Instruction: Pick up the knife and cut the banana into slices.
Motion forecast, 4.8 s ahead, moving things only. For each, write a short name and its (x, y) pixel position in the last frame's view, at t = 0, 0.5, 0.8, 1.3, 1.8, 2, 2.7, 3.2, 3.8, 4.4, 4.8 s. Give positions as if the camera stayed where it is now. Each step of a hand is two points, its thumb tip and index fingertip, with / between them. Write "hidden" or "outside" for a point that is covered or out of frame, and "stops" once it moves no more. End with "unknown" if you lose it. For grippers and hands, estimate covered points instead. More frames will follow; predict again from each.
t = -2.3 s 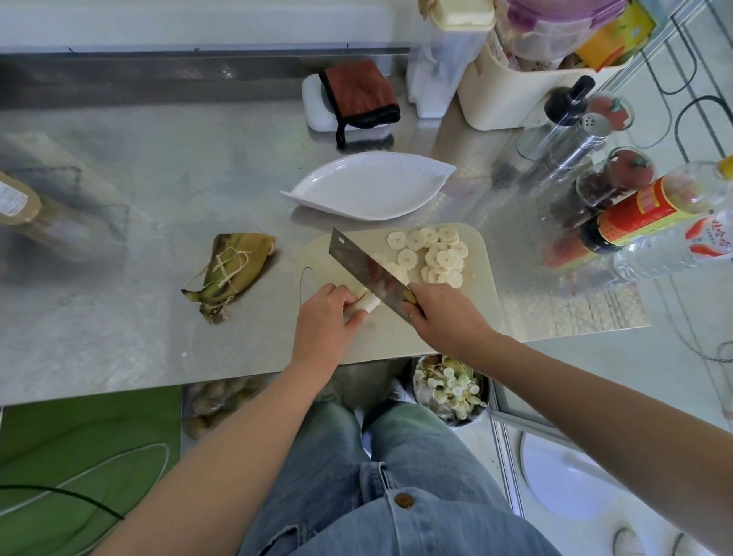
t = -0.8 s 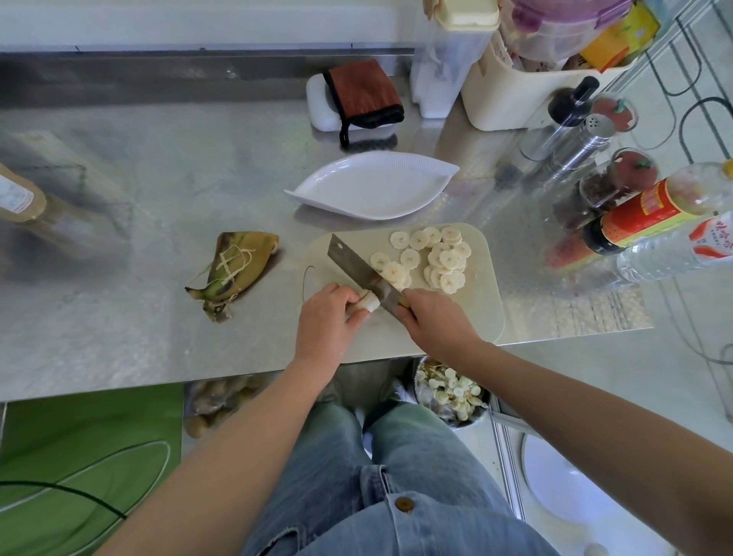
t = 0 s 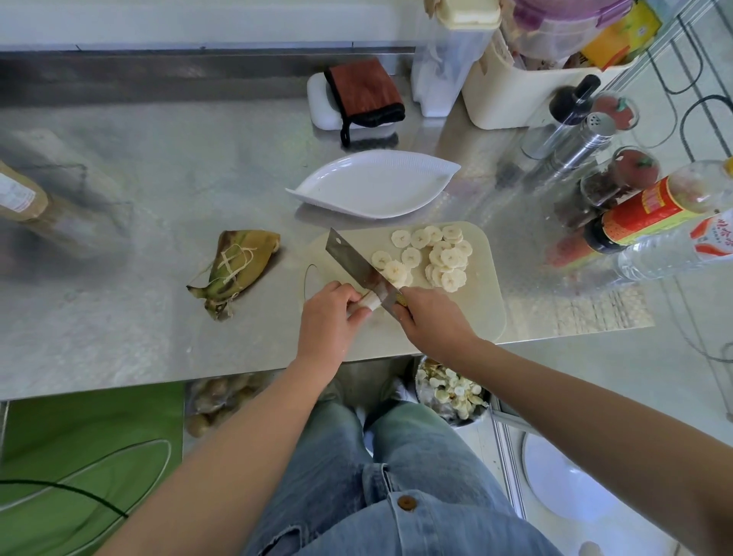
cleaver with black handle: (370, 276) (374, 271) (372, 278) (371, 271) (369, 278) (365, 280) (372, 282) (365, 285) (369, 280) (359, 287) (363, 284)
right hand: (395, 301)/(409, 313) (401, 294)/(418, 310) (399, 300)/(415, 316) (396, 294)/(411, 308) (396, 301)/(413, 314) (391, 306)/(404, 314) (399, 305)/(417, 317) (396, 310)/(409, 318) (396, 303)/(414, 315) (388, 315)/(397, 321) (392, 309)/(409, 320)

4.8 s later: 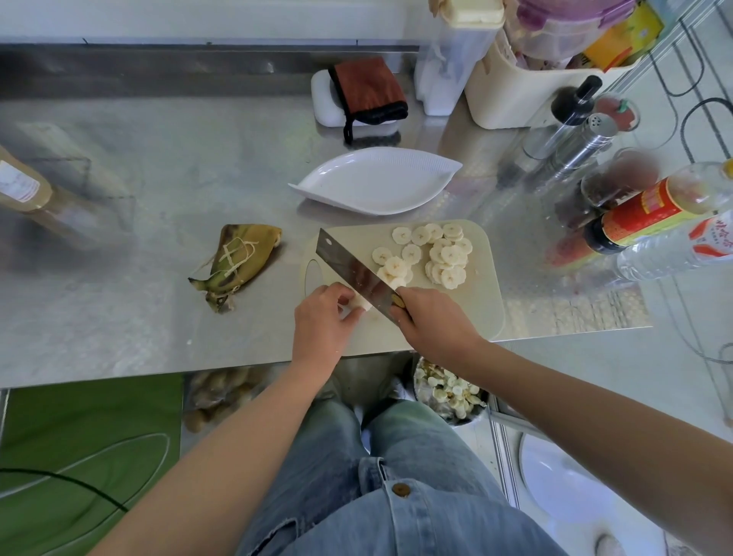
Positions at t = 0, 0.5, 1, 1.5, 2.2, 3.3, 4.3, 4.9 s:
cleaver with black handle: (363, 279) (357, 283) (365, 281) (356, 283) (367, 286) (365, 288) (348, 283) (365, 283)
right hand: (392, 304)/(408, 315) (387, 310)/(395, 317) (392, 306)/(407, 316) (385, 312)/(395, 318) (393, 309)/(406, 321) (392, 310)/(404, 322) (368, 309)/(381, 319) (389, 310)/(404, 322)

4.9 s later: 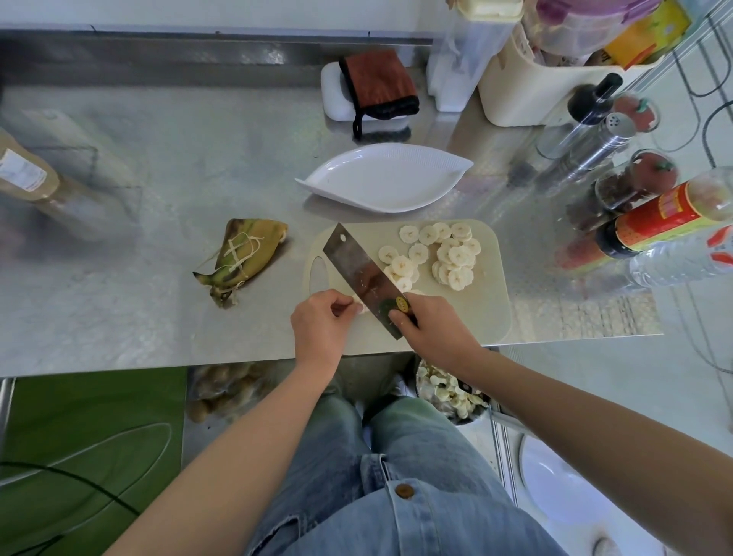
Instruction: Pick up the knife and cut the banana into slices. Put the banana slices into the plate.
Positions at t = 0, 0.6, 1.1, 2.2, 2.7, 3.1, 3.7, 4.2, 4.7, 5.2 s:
cleaver with black handle: (371, 282) (356, 282) (370, 280) (359, 284) (352, 282) (370, 275) (427, 247) (406, 271) (409, 233) (382, 218)
few banana slices: hidden hidden hidden hidden hidden hidden hidden (400, 270) (380, 241) (358, 209)
left hand: (361, 302)/(355, 299) (361, 299)/(358, 300) (356, 301)/(356, 299) (352, 305)/(351, 305) (354, 297)/(349, 305) (356, 297)/(346, 305) (351, 274)/(349, 286) (387, 257)/(414, 275) (418, 246)/(432, 256) (366, 225)/(386, 220)
right hand: (395, 310)/(409, 323) (376, 308)/(387, 320) (391, 306)/(409, 321) (379, 313)/(389, 324) (374, 310)/(383, 318) (393, 303)/(407, 317) (449, 285)/(463, 296) (451, 313)/(450, 284) (452, 279)/(441, 247) (404, 235)/(395, 206)

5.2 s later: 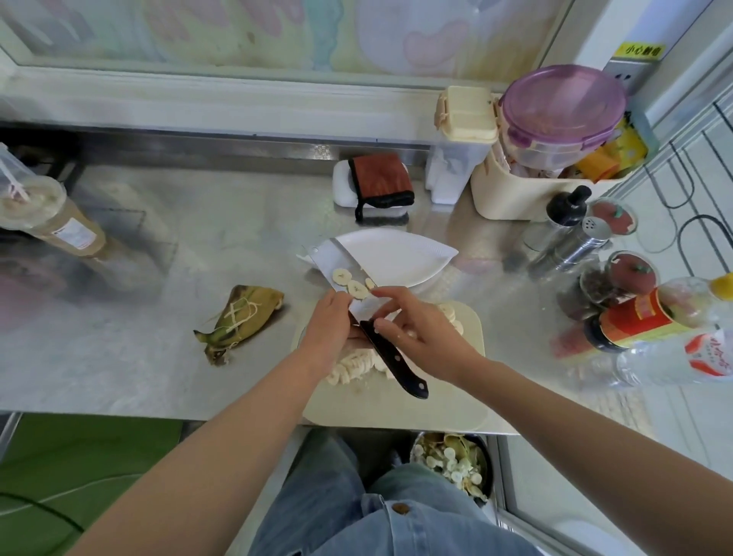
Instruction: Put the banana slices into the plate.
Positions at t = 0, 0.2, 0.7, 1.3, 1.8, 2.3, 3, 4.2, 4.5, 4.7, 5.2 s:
cleaver with black handle: (361, 300) (341, 284) (329, 274) (330, 273) (330, 275) (331, 273) (415, 278) (467, 365) (487, 372) (495, 370) (441, 302)
few banana slices: (353, 284) (342, 274) (344, 265) (345, 266) (359, 259) stops
bunch of banana slices: (449, 316) (449, 316) (449, 316) (449, 316) (449, 316) (449, 316) (449, 316) (430, 330) (446, 337) (456, 332) (406, 268)
left hand: (348, 305)/(367, 301) (334, 277)/(357, 285) (324, 264)/(341, 278) (317, 264)/(342, 278) (312, 268)/(325, 281) (313, 267)/(327, 279) (413, 297)/(411, 301) (426, 352)/(419, 318) (422, 348)/(416, 327) (420, 345)/(415, 329) (363, 296)/(364, 274)
right hand: (376, 319)/(372, 291) (364, 284)/(348, 264) (346, 283)/(338, 258) (338, 277)/(320, 256) (347, 262)/(342, 240) (359, 263)/(365, 253) (427, 352)/(426, 304) (484, 372)/(487, 393) (508, 387)/(511, 404) (517, 385)/(524, 402) (459, 317)/(465, 328)

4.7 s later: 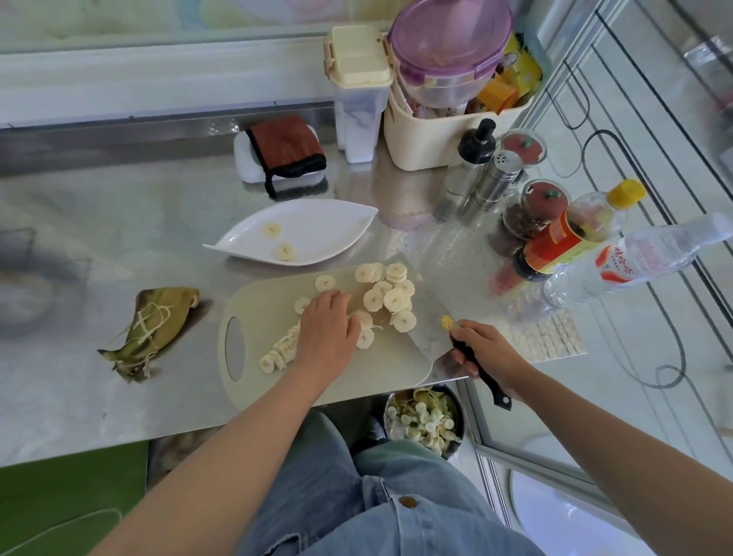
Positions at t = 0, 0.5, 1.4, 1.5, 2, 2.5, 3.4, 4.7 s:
cleaver with black handle: (428, 321) (361, 265) (340, 242) (343, 241) (327, 240) (323, 246) (331, 249) (372, 329)
bunch of banana slices: (389, 292) (329, 238) (323, 237) (328, 236) (301, 230) (291, 231) (279, 233) (270, 236)
bunch of banana slices: hidden (359, 327) (359, 327) (359, 327) (359, 327) (359, 327) (359, 327) (347, 318)
left hand: (351, 313)/(346, 298) (279, 274)/(277, 250) (287, 253)/(293, 230) (285, 251)/(289, 228) (277, 259)/(285, 242) (289, 238)/(296, 213) (284, 244)/(281, 218) (345, 332)/(306, 291)
right hand: (451, 331)/(458, 346) (382, 276)/(389, 285) (362, 253)/(365, 264) (366, 252)/(369, 262) (349, 248)/(353, 261) (340, 247)/(352, 267) (358, 256)/(365, 269) (382, 334)/(389, 358)

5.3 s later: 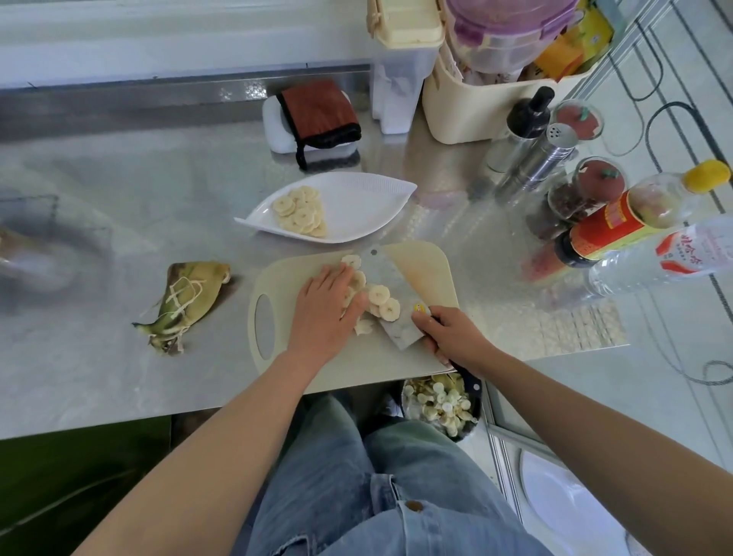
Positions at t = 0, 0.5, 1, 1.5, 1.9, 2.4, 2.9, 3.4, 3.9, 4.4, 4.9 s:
cleaver with black handle: (403, 307) (421, 287) (378, 231) (379, 219) (387, 214) (385, 207) (365, 195) (368, 195) (374, 184) (323, 189) (302, 210)
bunch of banana slices: (379, 300) (397, 273) (358, 226) (358, 219) (365, 212) (364, 206) (338, 200) (342, 208) (342, 212) hidden hidden
left hand: (363, 290)/(350, 264) (342, 270)/(342, 251) (333, 214)/(335, 191) (329, 199)/(334, 181) (318, 205)/(318, 196) (319, 207)/(324, 196) (325, 234)/(336, 212) (337, 211)/(348, 191) (326, 213)/(331, 211) (307, 201)/(323, 206) (286, 198)/(294, 208)
right hand: (413, 310)/(424, 334) (433, 292)/(446, 315) (390, 233)/(400, 252) (389, 223)/(402, 243) (397, 218)/(412, 241) (397, 211)/(408, 235) (381, 206)/(389, 226) (386, 206)/(392, 225) (392, 201)/(398, 220) (341, 238)/(335, 201) (324, 202)/(319, 184)

